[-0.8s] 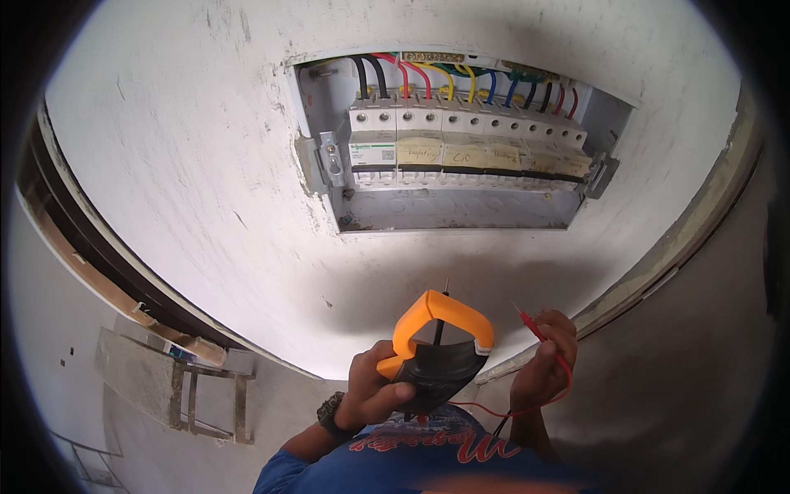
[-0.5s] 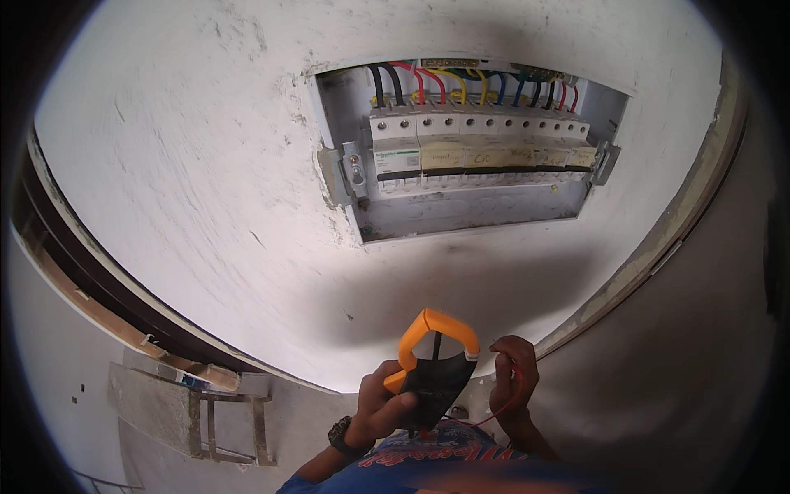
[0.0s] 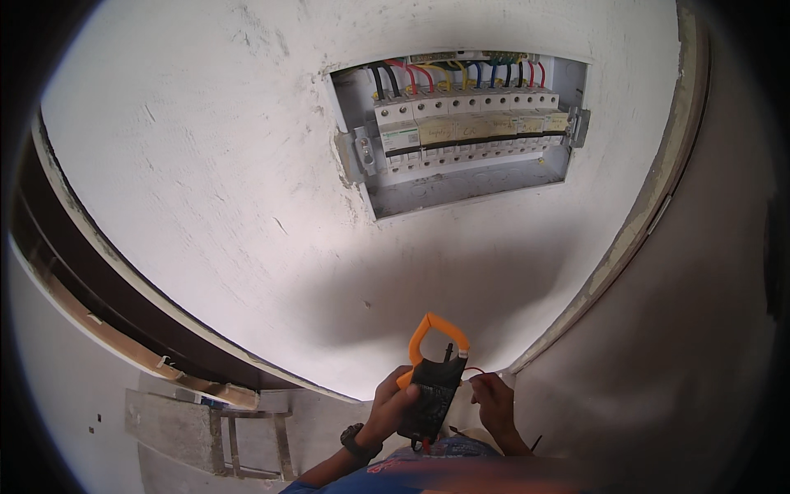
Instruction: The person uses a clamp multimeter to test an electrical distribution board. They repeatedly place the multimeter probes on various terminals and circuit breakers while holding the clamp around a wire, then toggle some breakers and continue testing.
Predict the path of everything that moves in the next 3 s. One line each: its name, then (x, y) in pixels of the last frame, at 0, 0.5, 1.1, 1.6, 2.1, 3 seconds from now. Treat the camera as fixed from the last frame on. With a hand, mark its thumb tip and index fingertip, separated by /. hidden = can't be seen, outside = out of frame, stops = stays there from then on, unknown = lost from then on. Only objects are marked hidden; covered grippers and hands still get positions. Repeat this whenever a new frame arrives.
orange and black clamp multimeter: (432, 383) (423, 429) (417, 486) outside outside outside
red test probe with lead: (479, 378) (456, 442) hidden hidden outside hidden
left hand: (412, 388)/(422, 370) (402, 422)/(426, 414) (400, 482)/(419, 471) outside (309, 485)/(324, 489) outside
right hand: (474, 382)/(471, 382) (451, 446)/(452, 442) outside outside outside outside

